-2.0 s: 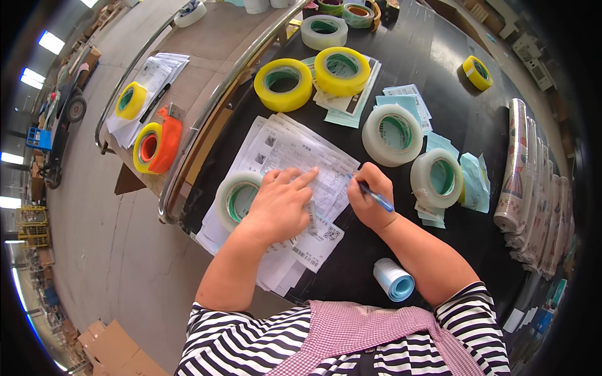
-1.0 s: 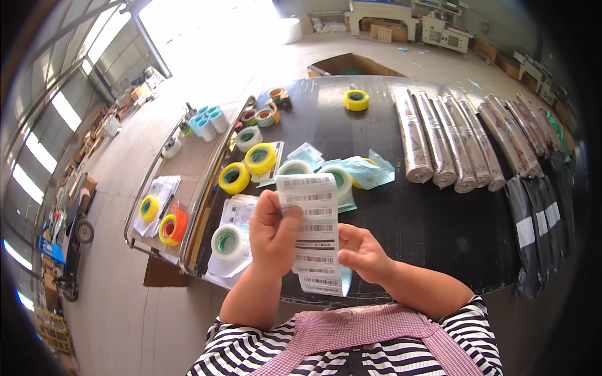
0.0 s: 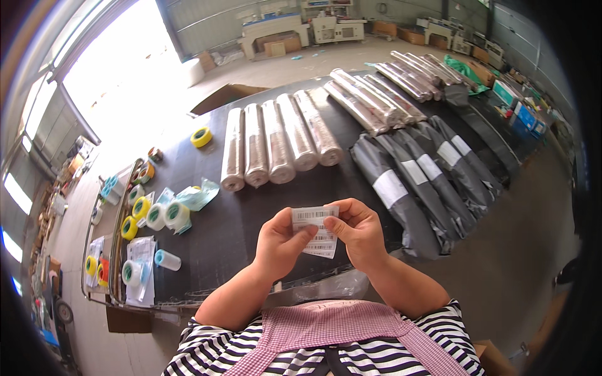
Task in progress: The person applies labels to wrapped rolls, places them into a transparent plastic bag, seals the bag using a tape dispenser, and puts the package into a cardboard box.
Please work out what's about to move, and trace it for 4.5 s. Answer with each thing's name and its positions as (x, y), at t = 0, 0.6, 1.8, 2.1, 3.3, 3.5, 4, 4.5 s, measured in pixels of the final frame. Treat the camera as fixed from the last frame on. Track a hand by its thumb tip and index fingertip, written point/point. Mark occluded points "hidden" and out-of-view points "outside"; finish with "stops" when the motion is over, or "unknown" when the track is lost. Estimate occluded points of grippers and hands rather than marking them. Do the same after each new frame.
barcode label strip: (316, 231) (384, 205) (399, 207) (414, 215) (412, 225) stops
left hand: (313, 228)/(312, 222) (351, 187)/(342, 183) (403, 199)/(401, 194) (412, 206)/(403, 208) (420, 210)/(411, 207) (419, 210)/(412, 208) (419, 211)/(413, 208) (415, 206)/(409, 207)
right hand: (327, 219)/(327, 207) (403, 213)/(401, 180) (410, 202)/(413, 193) (420, 200)/(420, 199) (380, 169)/(379, 166) (380, 170)/(379, 167) (381, 178)/(377, 169) (376, 152)/(377, 146)

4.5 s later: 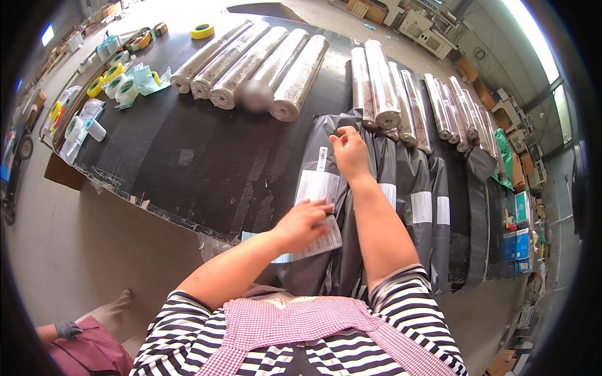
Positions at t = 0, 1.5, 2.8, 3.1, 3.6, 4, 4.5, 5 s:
barcode label strip: (306, 243) (296, 208) (302, 212) (323, 234) (342, 237) (336, 221) stops
left hand: (326, 230)/(319, 224) (350, 235)/(345, 230) (354, 235)/(358, 226) (364, 223)/(358, 219) (383, 220)/(375, 219) (387, 238)/(382, 233) stops
right hand: (332, 138)/(339, 134) (352, 166)/(358, 151) (347, 146)/(364, 136) (382, 207)/(380, 195) (388, 223)/(388, 218) (387, 172)/(388, 168) (377, 175)/(378, 170) (373, 153)/(380, 152)

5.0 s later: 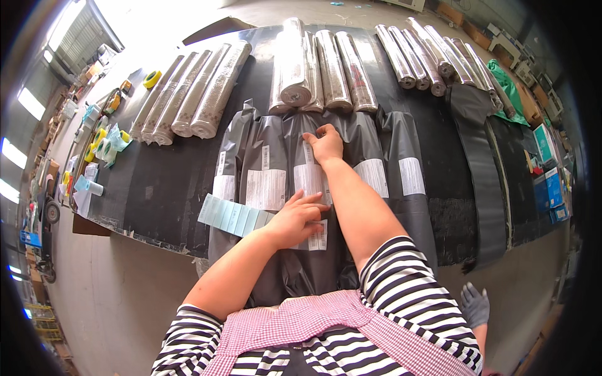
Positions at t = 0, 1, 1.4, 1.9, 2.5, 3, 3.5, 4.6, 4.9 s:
barcode label strip: (254, 222) (266, 233) (316, 223) (316, 226) (316, 230) (313, 226) (331, 229) (357, 208) (356, 209)
left hand: (320, 229)/(314, 224) (331, 217)/(321, 212) (384, 225)/(384, 213) unknown
right hand: (306, 135)/(319, 130) (361, 209)/(361, 208) (368, 149)/(369, 145) (364, 150)/(365, 146) (362, 150)/(370, 131) (380, 166)/(379, 167) (399, 209)/(400, 200) (413, 148)/(415, 147) (411, 148)/(412, 147)

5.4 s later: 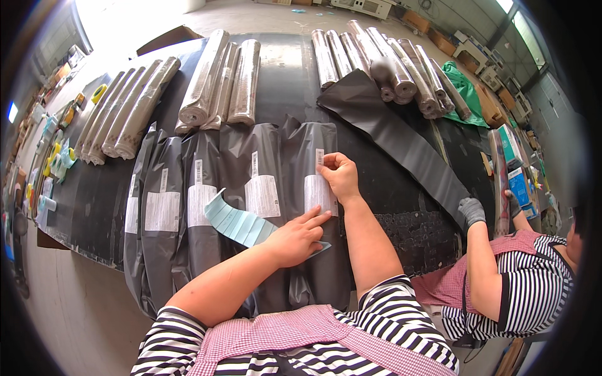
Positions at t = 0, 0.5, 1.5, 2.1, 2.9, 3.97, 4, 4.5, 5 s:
barcode label strip: (252, 229) (252, 228) (241, 286) (214, 296) (87, 288) (58, 198) (57, 196) (31, 181) (52, 202)
right hand: (318, 166)/(322, 161) (318, 144)/(335, 134) (259, 261)/(244, 249) (257, 256)/(230, 243) (91, 278)/(91, 271) (65, 197)/(64, 188) (64, 196)/(63, 187) (36, 179)/(36, 174) (55, 200)/(56, 192)

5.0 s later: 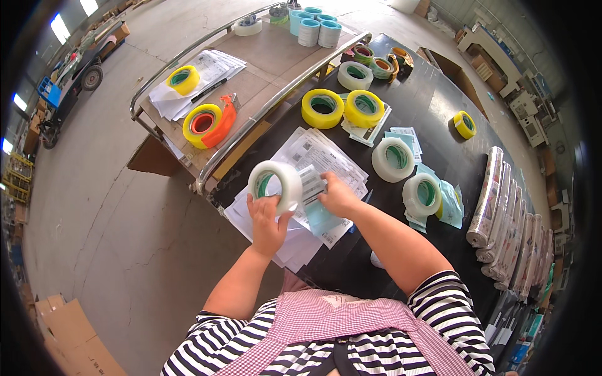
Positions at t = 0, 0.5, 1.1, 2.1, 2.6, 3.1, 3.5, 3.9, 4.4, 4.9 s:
barcode label strip: (318, 200) (320, 213) (320, 213) hidden hidden hidden hidden hidden hidden hidden
clear tape roll: (275, 187) (284, 192) (294, 195) stops
blue and white label roll: (376, 258) (376, 258) (386, 245) (393, 220) stops
gray plastic-wrapped roll: (486, 335) (486, 335) (486, 335) (486, 335) (487, 335) (483, 331) (476, 344) stops
gray plastic-wrapped roll: (498, 339) (498, 339) (498, 339) (498, 339) (491, 341) (490, 336) (475, 347) stops
left hand: (291, 212)/(280, 198) (287, 222)/(291, 202) (382, 253)/(387, 230) (429, 344)/(434, 338) (474, 347)/(476, 326) (471, 342)/(478, 324) (451, 360)/(459, 357) (363, 361)/(363, 358) (430, 334)/(435, 336) (446, 320)/(447, 317)
right hand: (321, 197)/(321, 177) (384, 198)/(385, 175) (407, 308)/(408, 303) (470, 375)/(473, 374) (468, 357)/(479, 350) (472, 351)/(486, 345) outside outside (341, 372)/(339, 370) (408, 354)/(413, 355)

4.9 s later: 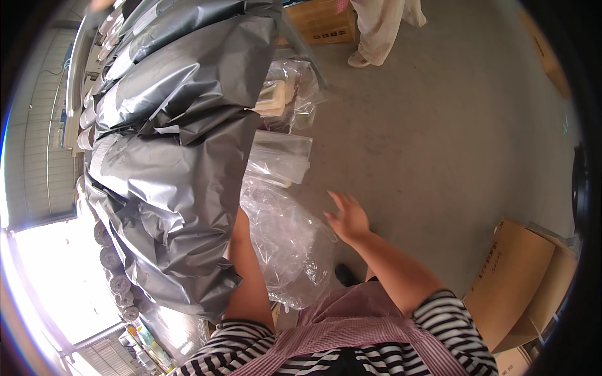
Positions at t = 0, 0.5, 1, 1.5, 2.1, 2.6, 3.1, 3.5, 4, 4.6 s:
gray plastic-wrapped roll: (150, 254) (150, 254) (150, 254) (150, 254) (150, 254) (150, 254) (124, 234) (117, 222) (70, 305) (44, 301)
transparent plastic bag: (273, 160) (275, 164) (274, 298) (414, 302) hidden (109, 329) (141, 344) (154, 311) (54, 296) (68, 267)
left hand: (227, 190)/(225, 188) (283, 238)/(274, 230) (262, 217)/(271, 201) (385, 261)/(373, 215) unknown
right hand: (328, 213)/(331, 192) (231, 205)/(227, 199) (296, 364)/(300, 355) unknown

